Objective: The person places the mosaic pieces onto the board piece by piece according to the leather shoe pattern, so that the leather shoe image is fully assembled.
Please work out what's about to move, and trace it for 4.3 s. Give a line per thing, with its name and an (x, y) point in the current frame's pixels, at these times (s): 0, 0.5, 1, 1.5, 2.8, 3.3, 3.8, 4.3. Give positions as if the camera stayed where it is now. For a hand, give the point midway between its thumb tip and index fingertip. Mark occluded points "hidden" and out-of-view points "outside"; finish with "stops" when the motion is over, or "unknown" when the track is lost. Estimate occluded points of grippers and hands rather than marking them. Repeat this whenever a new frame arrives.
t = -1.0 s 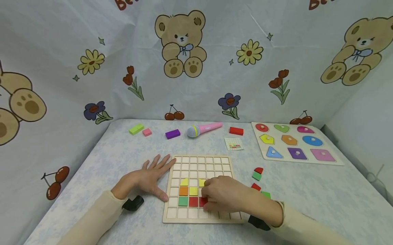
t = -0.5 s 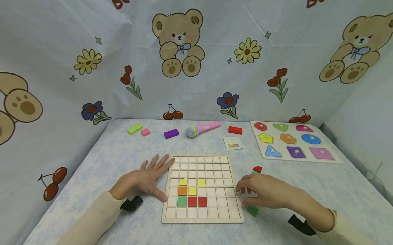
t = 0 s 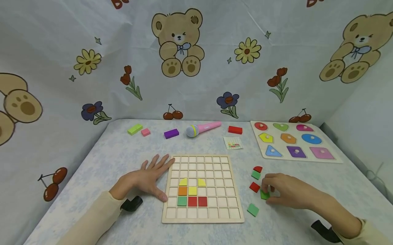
bright green square tile: (265, 195) (265, 196) (251, 194) (230, 196) (213, 201) stops
right hand: (267, 202) (267, 203) (253, 200) (232, 202) (220, 205) (231, 184) (251, 178) (255, 177)

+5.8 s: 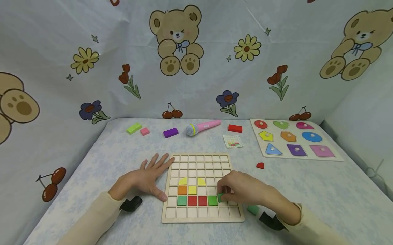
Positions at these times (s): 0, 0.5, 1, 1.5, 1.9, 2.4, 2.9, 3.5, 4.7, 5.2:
teal green square tile: (253, 209) (253, 209) (253, 209) (253, 209) (253, 209) (253, 207) (228, 188) (205, 186) (202, 191) (202, 190)
right hand: (224, 200) (223, 197) (224, 200) (231, 200) (251, 214) (254, 210) (230, 189) (207, 186) (207, 193) (218, 193)

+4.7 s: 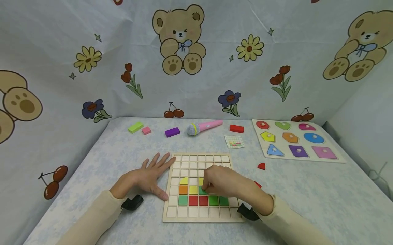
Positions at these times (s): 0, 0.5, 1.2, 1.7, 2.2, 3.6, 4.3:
red square tile: (257, 184) (257, 184) (257, 184) (257, 187) (257, 185) (212, 188) (213, 190)
right hand: (208, 193) (219, 193) (255, 190) (257, 192) (257, 191) (215, 190) (225, 181)

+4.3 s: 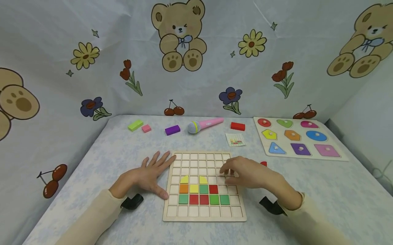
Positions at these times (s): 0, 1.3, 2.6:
red quarter-circle tile: (264, 163) (264, 162) (230, 184)
right hand: (226, 180) (266, 168) (229, 182)

